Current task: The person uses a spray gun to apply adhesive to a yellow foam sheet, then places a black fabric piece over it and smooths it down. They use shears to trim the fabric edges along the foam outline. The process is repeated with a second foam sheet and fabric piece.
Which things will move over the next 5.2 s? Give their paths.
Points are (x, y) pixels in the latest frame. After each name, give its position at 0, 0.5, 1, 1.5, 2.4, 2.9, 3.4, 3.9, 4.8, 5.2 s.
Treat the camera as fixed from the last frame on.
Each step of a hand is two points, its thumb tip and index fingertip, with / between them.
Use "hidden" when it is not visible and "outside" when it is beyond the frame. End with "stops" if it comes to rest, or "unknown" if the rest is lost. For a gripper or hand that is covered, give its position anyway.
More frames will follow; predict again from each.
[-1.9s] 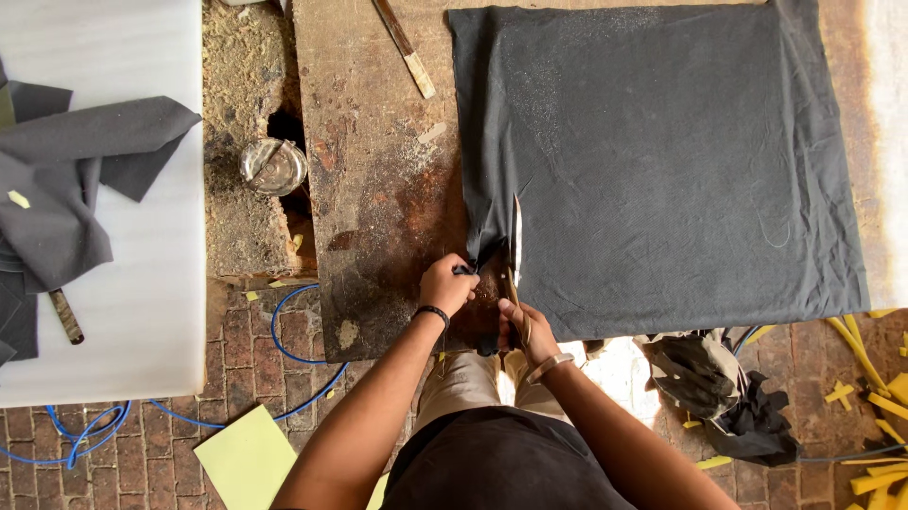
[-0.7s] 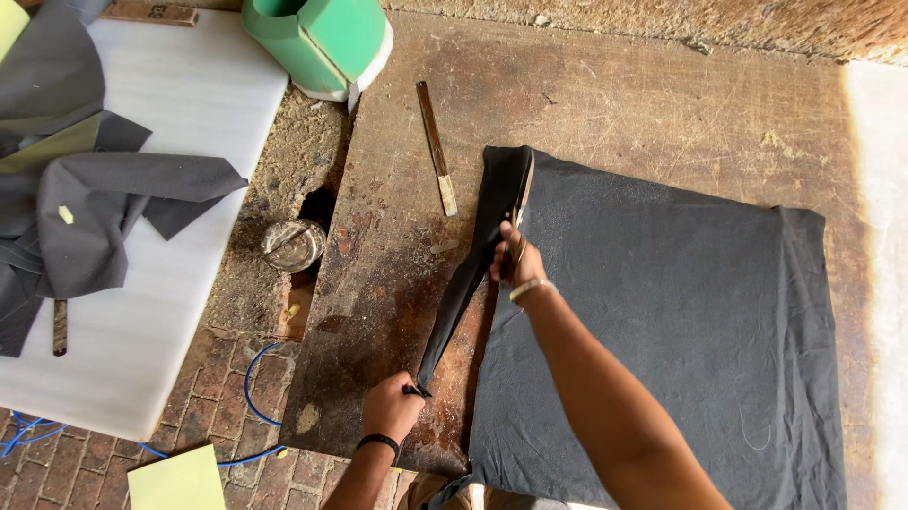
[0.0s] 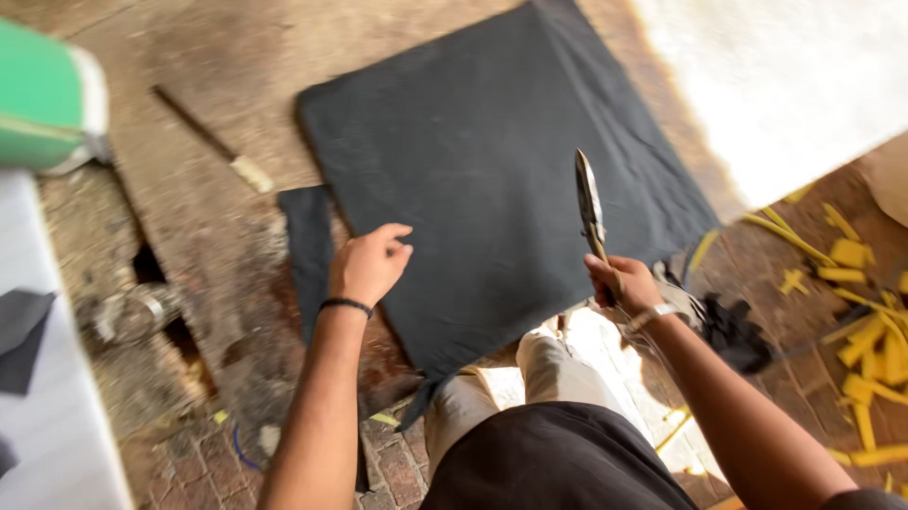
large metal shears: (594, 234) (695, 310) (699, 283) (711, 301) (645, 214) (585, 116) (567, 57) (642, 134) (741, 231) (722, 244)
wider wrinkled black fabric strip: (631, 120) (631, 120) (631, 120) (658, 132) (614, 124) (619, 99) (628, 127) stops
long black fabric offcut: (418, 401) (418, 401) (418, 401) (418, 401) (418, 401) (418, 401) (418, 401) (418, 401) (543, 381) (565, 389)
left hand: (406, 254)/(406, 243) (649, 259)/(656, 226) (641, 262)/(643, 216) (709, 235)/(698, 211) (691, 185)/(685, 191) (673, 135)/(671, 134) (684, 76)/(692, 68) (598, 177)/(591, 183) (694, 272)/(690, 291) (701, 270)/(705, 282)
right hand: (588, 256)/(595, 278) (727, 352)/(731, 374) (713, 322)/(710, 340) (708, 319)/(716, 327) (662, 255)/(672, 262) (591, 150)/(601, 150) (572, 87)/(585, 98) (653, 161)/(665, 167) (791, 230)/(783, 219) (765, 245)/(753, 242)

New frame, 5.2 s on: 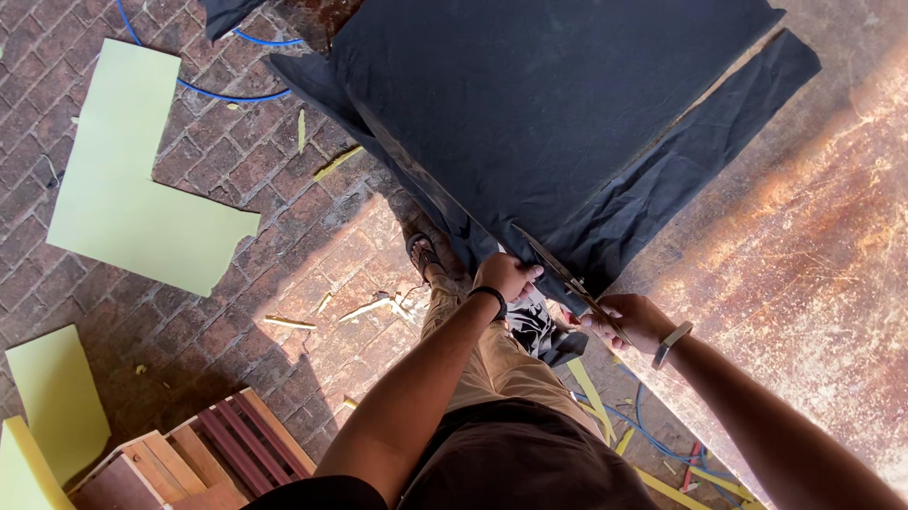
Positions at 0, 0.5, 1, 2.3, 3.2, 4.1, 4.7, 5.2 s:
large metal shears: (573, 285) (472, 165) (380, 39) outside (593, 172) (413, 272) (319, 173) (264, 86)
foam panel covered in plain black fabric: (546, 78) (546, 78) (546, 78) (564, 10) (508, 51) (516, 60) stops
long black fabric offcut: (390, 163) (414, 161) (404, 131) (423, 146) hidden hidden hidden hidden
left hand: (540, 269)/(530, 283) (541, 270)/(531, 276) (537, 270)/(520, 283) (465, 47)/(464, 26) (429, 161)/(452, 151) (421, 244)/(423, 252) (431, 303)/(418, 307) (427, 313)/(419, 310)
right hand: (582, 320)/(585, 320) (496, 211)/(513, 226) (414, 101)/(441, 118) (582, 71)/(584, 101) (596, 229)/(602, 248) (446, 297)/(462, 317) (368, 202)/(393, 223) (320, 128)/(342, 149)

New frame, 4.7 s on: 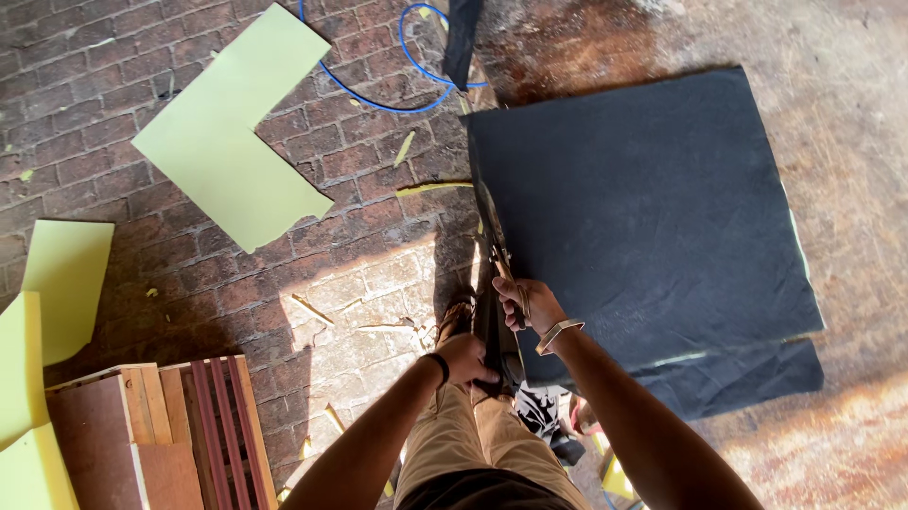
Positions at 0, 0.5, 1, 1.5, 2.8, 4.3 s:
large metal shears: (499, 255) (486, 172) (545, 125) (646, 123) hidden outside
foam panel covered in plain black fabric: (638, 227) (638, 227) (638, 227) (574, 40) outside hidden
left hand: (495, 380)/(475, 375) (482, 385)/(469, 375) (494, 176)/(494, 185) outside outside outside
right hand: (496, 277)/(504, 301) (479, 190)/(486, 215) (528, 141)/(530, 163) (604, 114)/(595, 141) outside outside

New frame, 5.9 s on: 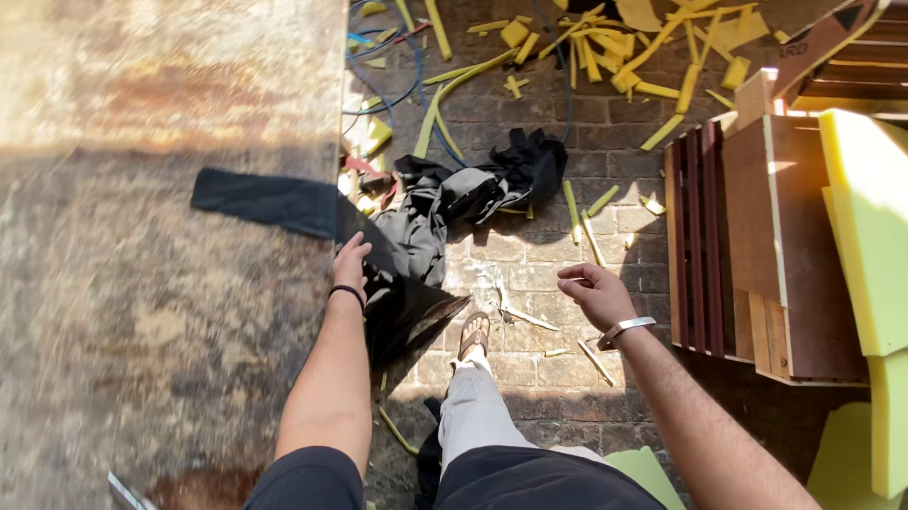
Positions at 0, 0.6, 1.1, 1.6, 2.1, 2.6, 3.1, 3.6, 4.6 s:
yellow foam sheet with quilted dark backing: hidden outside outside outside outside outside outside (214, 145) (251, 244)
large crumpled black cloth: (397, 276) (465, 17) outside outside (509, 189) stops
left hand: (369, 246)/(362, 234) outside unknown
right hand: (561, 283)/(560, 277) (716, 220)/(722, 222) (888, 196)/(888, 204) outside outside (795, 66)/(793, 60) outside (154, 222)/(90, 208) (268, 291)/(258, 290)

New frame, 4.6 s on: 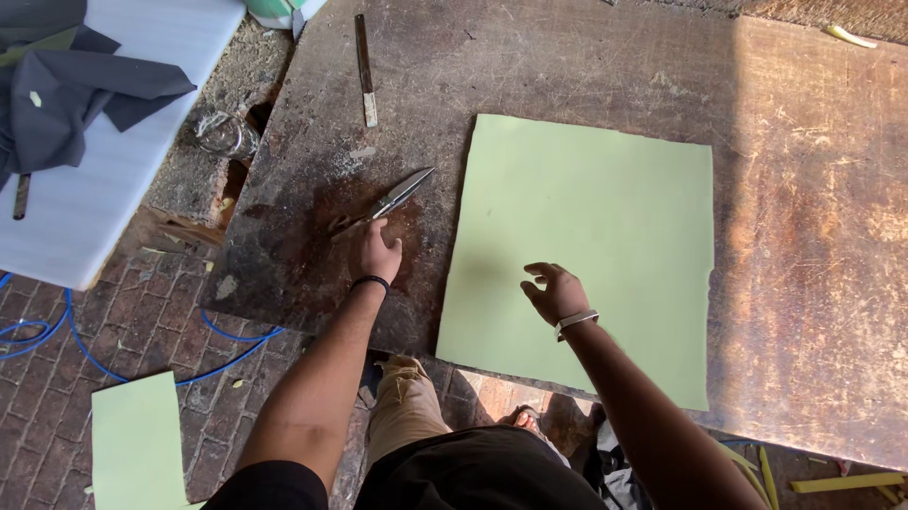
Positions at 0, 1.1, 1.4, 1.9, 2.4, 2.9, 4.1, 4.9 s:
metal spray gun: (224, 136) (236, 134) (225, 131) (167, 88) (232, 54) (552, 47) outside (885, 418)
blue air hose: (241, 340) (241, 340) (241, 340) (241, 340) (258, 312) (389, 304) (545, 334) (496, 385)
left hand: (399, 240)/(384, 222) (257, 146)/(203, 100) (242, 154)/(192, 88) (166, 115)/(138, 20) (204, 42)/outside (333, 278)/(336, 287) (579, 340)/(558, 338) (534, 421)/(519, 393)
right hand: (524, 283)/(528, 268) (280, 196)/(290, 203) (289, 200)/(301, 208) (244, 211)/(261, 197) (246, 139)/(273, 108) (496, 108)/(505, 108) (869, 183)/(863, 187) (792, 440)/(785, 439)

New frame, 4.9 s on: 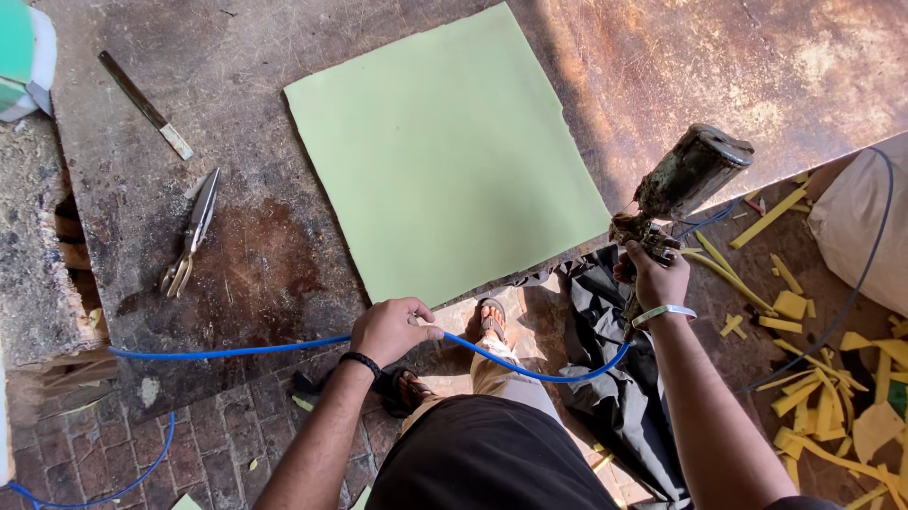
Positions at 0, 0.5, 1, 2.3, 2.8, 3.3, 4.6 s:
metal spray gun: (674, 191) (436, 258) (483, 119) (622, 116) (396, 126) outside (12, 273)
blue air hose: (426, 331) (344, 415) (328, 405) (394, 364) (304, 416) (97, 442) (187, 414)
left hand: (442, 335)/(425, 321) (354, 411)/(344, 386) (349, 397)/(335, 385) (412, 360)/(397, 347) (315, 407)/(306, 380) (147, 346)/(124, 324) (357, 309)/(362, 289)
right hand: (629, 242)/(628, 244) (461, 311)/(463, 302) (474, 200)/(486, 169) (580, 200)/(591, 184) (415, 209)/(417, 179) (87, 321)/(95, 269) (531, 389)/(530, 382)

